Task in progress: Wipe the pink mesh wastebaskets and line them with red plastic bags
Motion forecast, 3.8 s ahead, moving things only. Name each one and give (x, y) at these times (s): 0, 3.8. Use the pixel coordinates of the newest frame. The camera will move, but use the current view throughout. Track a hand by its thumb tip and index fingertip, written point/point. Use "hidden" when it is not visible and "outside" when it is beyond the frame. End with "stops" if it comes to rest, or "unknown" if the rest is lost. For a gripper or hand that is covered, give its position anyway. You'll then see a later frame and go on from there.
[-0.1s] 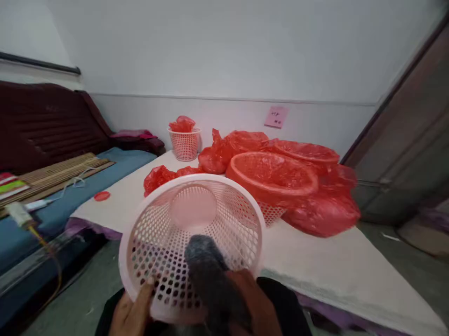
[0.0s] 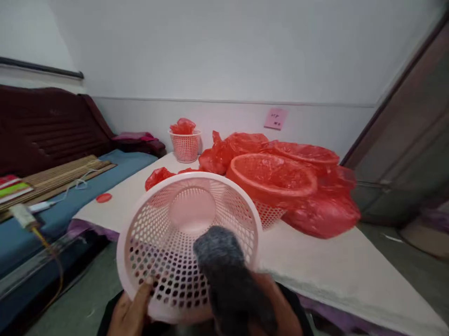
pink mesh wastebasket: (189, 245) (185, 219)
gray fuzzy cleaning cloth: (228, 273) (184, 245)
left hand: (153, 274)/(155, 271) (173, 216)/(183, 212)
right hand: (248, 308)/(237, 275) (180, 274)/(182, 248)

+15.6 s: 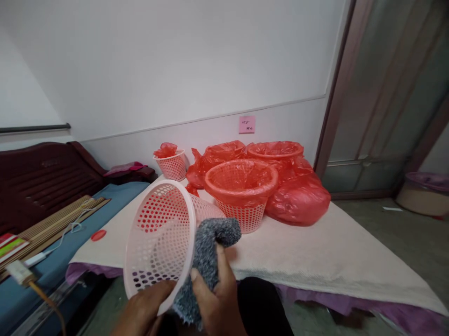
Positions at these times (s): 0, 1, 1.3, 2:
pink mesh wastebasket: (172, 243) (177, 251) (176, 240) (163, 244)
left hand: (179, 302)/(186, 291) (163, 230)/(167, 230) (170, 220)/(178, 218) (179, 298)/(188, 280)
right hand: (198, 271)/(204, 240) (205, 279)/(209, 254) unknown

